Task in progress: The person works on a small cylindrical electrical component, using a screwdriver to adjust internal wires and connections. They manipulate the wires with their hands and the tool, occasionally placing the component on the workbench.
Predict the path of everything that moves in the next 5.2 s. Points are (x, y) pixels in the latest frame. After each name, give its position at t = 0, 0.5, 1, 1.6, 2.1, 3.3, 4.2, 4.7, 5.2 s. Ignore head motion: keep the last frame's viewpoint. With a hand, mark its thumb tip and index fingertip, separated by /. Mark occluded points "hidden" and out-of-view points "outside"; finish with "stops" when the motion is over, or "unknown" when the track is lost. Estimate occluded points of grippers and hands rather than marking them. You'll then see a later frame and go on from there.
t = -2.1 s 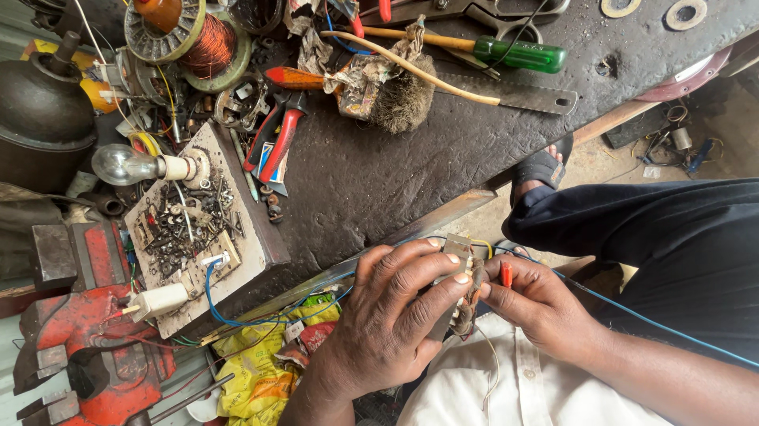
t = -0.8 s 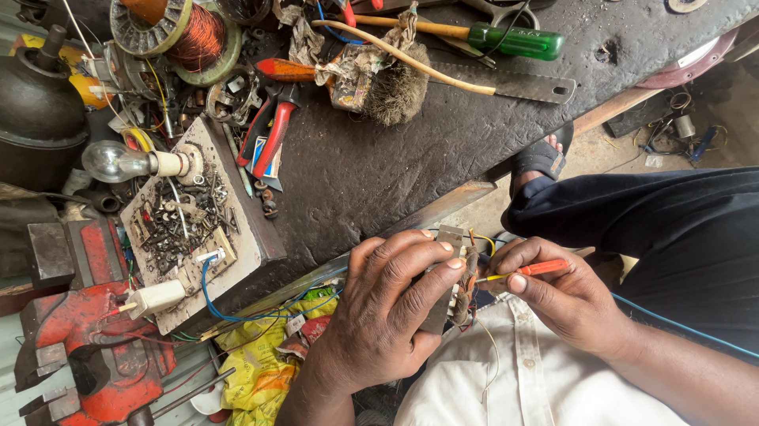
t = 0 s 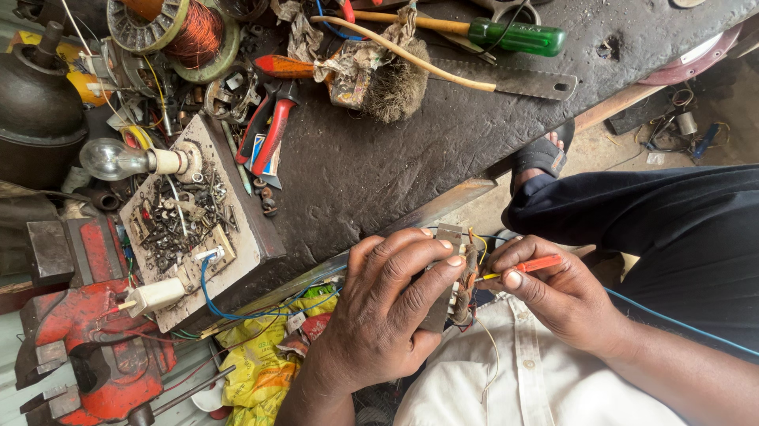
small motor stator with copper windings: (453, 278) (453, 280) (455, 279) (457, 279) (457, 278) (456, 281) (442, 272) (442, 262) (444, 262)
small red-handled screwdriver with yellow shaft: (524, 267) (524, 266) (530, 276) (531, 279) (555, 282) (530, 338) (535, 339) (527, 322) (535, 317)
left hand: (438, 318)/(458, 260) (435, 318)/(459, 260) (439, 322)/(461, 271) (442, 310)/(455, 287) (441, 304)/(454, 287) (435, 318)/(449, 286) (445, 304)/(419, 267) (452, 293)/(410, 255) (459, 289)/(426, 270)
right hand: (512, 275)/(496, 275) (510, 276)/(499, 272) (508, 288)/(499, 280) (510, 293)/(505, 289) (529, 296)/(522, 286) (482, 319)/(488, 303) (477, 324)/(482, 300) (469, 300)/(484, 279) (480, 305)/(486, 292)

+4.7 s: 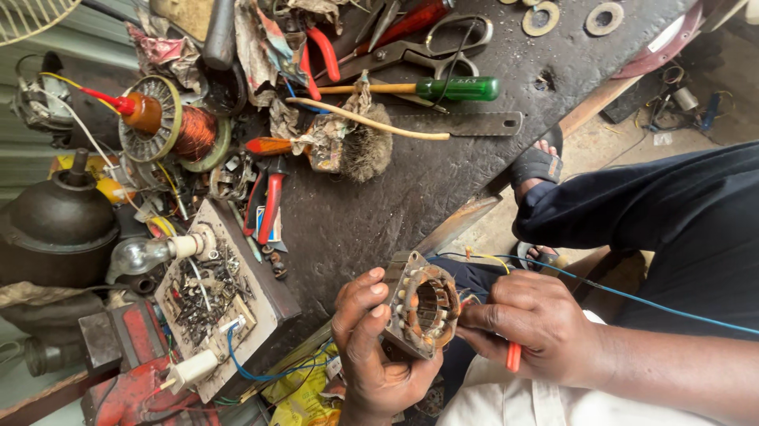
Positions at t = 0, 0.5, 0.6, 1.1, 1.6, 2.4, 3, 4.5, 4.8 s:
small motor stator with copper windings: (420, 305) (422, 305) (423, 304) (426, 303) (424, 302) (426, 300) (426, 300) (403, 281) (394, 251)
small red-handled screwdriver with yellow shaft: (515, 351) (523, 345) (525, 344) (523, 339) (534, 322) (502, 324) (521, 310) (498, 263) (487, 239)
left hand: (441, 331)/(381, 307) (447, 326)/(398, 319) (446, 324)/(401, 319) (444, 326)/(406, 321) (442, 326)/(407, 319) (443, 325)/(410, 316) (438, 320)/(411, 315) (412, 301)/(372, 285) (410, 271)/(358, 258)
right hand: (458, 335)/(466, 314) (470, 339)/(471, 326) (472, 338)/(474, 324) (471, 338)/(474, 329) (483, 319)/(487, 310) (466, 316)/(475, 292) (472, 326)/(476, 321) (453, 277)/(457, 285) (442, 247)/(442, 256)

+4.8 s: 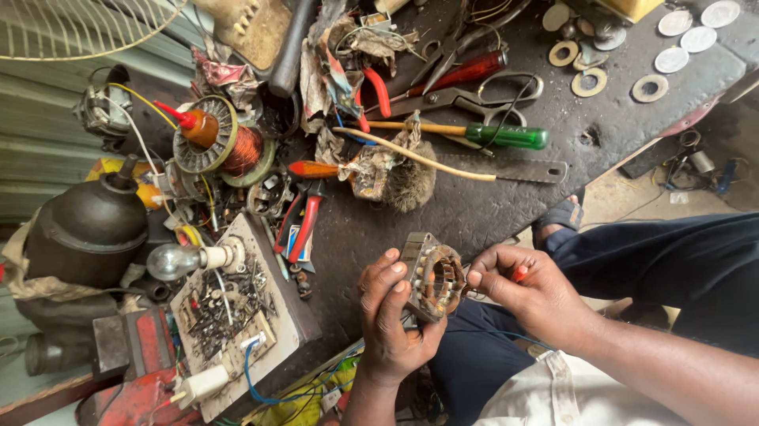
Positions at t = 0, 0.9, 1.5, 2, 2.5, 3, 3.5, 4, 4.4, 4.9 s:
small motor stator with copper windings: (433, 278) (424, 264) (423, 264) (423, 263) (422, 262) (409, 244) (409, 248) (440, 281) (449, 297) (444, 291)
small red-handled screwdriver with yellow shaft: (519, 273) (520, 276) (502, 326) (498, 324) (483, 320) (543, 308) (548, 310) (523, 315) (534, 316) (609, 289)
left hand: (443, 299)/(403, 283) (447, 289)/(391, 273) (443, 287)/(393, 270) (445, 286)/(394, 270) (439, 287)/(386, 264) (427, 272)/(360, 228) (427, 276)/(362, 235) (461, 314)/(394, 255) (467, 331)/(404, 274) (468, 327)/(396, 259)
right hand: (474, 278)/(472, 287) (475, 276)/(476, 283) (465, 306)/(450, 272) (460, 314)/(448, 262) (459, 315)/(439, 239) (490, 310)/(479, 264) (497, 314)/(488, 265) (481, 354)/(456, 248) (495, 357)/(458, 261) (543, 317)/(519, 258)

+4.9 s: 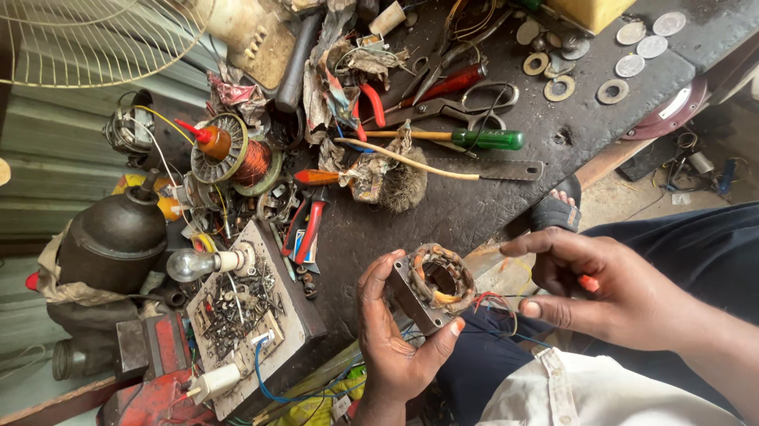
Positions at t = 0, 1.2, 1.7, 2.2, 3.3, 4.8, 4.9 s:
small motor stator with copper windings: (432, 288) (445, 294) (463, 309) (473, 314) (464, 347) (482, 359) (482, 360)
small red-handled screwdriver with yellow shaft: (586, 283) (516, 311) (524, 296) (537, 294) (558, 268) (507, 286) (507, 286)
left hand: (455, 321)/(386, 258) (468, 327)/(405, 274) (474, 344)/(424, 285) (489, 362)/(415, 295) (440, 381)/(433, 278) (444, 366)/(461, 286) (446, 365)/(461, 286)
right hand: (526, 312)/(503, 258) (475, 347)/(465, 298) (484, 349)/(488, 323) (501, 339)/(486, 324) (554, 285)/(536, 270) (512, 295)/(502, 282) (512, 294)/(501, 283)

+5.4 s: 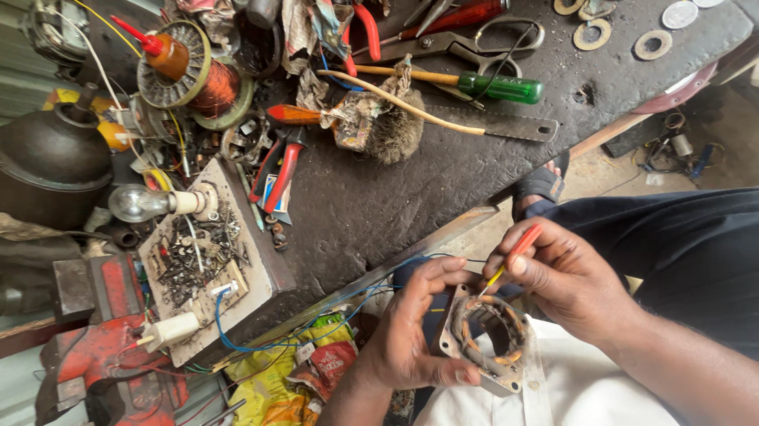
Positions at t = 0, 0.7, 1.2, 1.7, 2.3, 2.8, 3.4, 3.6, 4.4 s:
small motor stator with copper windings: (486, 338) (468, 326) (478, 325) (476, 322) (472, 318) (468, 315) (450, 317) (424, 304) (408, 341)
small red-handled screwdriver with yellow shaft: (512, 257) (551, 266) (545, 271) (543, 274) (540, 292) (529, 303) (530, 297) (523, 314) (544, 328)
left hand: (471, 385)/(456, 261) (493, 380)/(458, 289) (489, 379)/(470, 324) (473, 367)/(467, 336) (473, 359)/(464, 332) (467, 358)/(455, 329) (462, 370)/(415, 307) (423, 368)/(372, 260) (341, 359)/(400, 276)
right hand: (519, 260)/(508, 252) (563, 268)/(545, 262) (556, 273)/(536, 269) (554, 274)/(536, 272) (542, 297)/(532, 292) (527, 315)/(522, 307) (528, 310)/(523, 301) (521, 333)/(516, 319) (542, 345)/(536, 329)

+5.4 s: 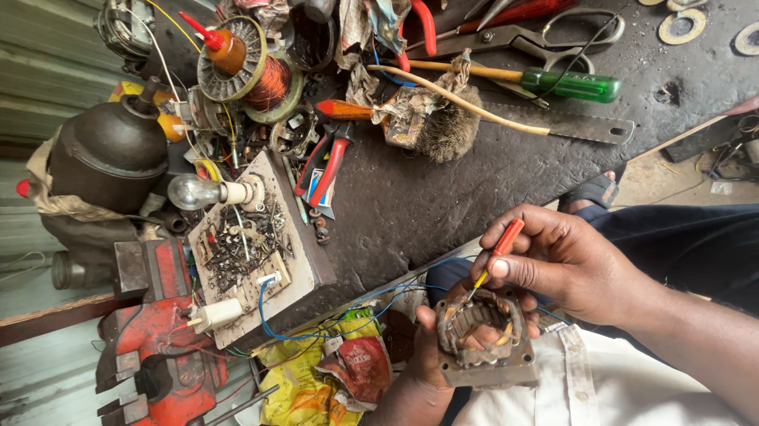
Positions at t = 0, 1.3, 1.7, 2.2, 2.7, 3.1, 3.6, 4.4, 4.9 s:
small motor stator with copper windings: (484, 340) (486, 328) (501, 320) (495, 316) (521, 301) (550, 301) (594, 346) (571, 290) (484, 293)
small red-handled screwdriver with yellow shaft: (497, 256) (496, 249) (510, 245) (626, 234) (611, 284) (650, 274) outside outside outside
left hand: (415, 312)/(506, 277) (420, 305)/(506, 266) (434, 297)/(505, 262) (427, 309)/(496, 259) (463, 343)/(485, 240) (511, 375)/(494, 252) (574, 392)/(544, 297) (558, 310)/(544, 285) (521, 331)/(416, 264)
right hand: (500, 265)/(487, 250) (490, 259)/(500, 253) (501, 255)/(512, 254) (627, 248)/(604, 231) (587, 304)/(572, 273) (621, 296)/(603, 254) (706, 292)/(676, 229) outside (702, 342)/(671, 238)

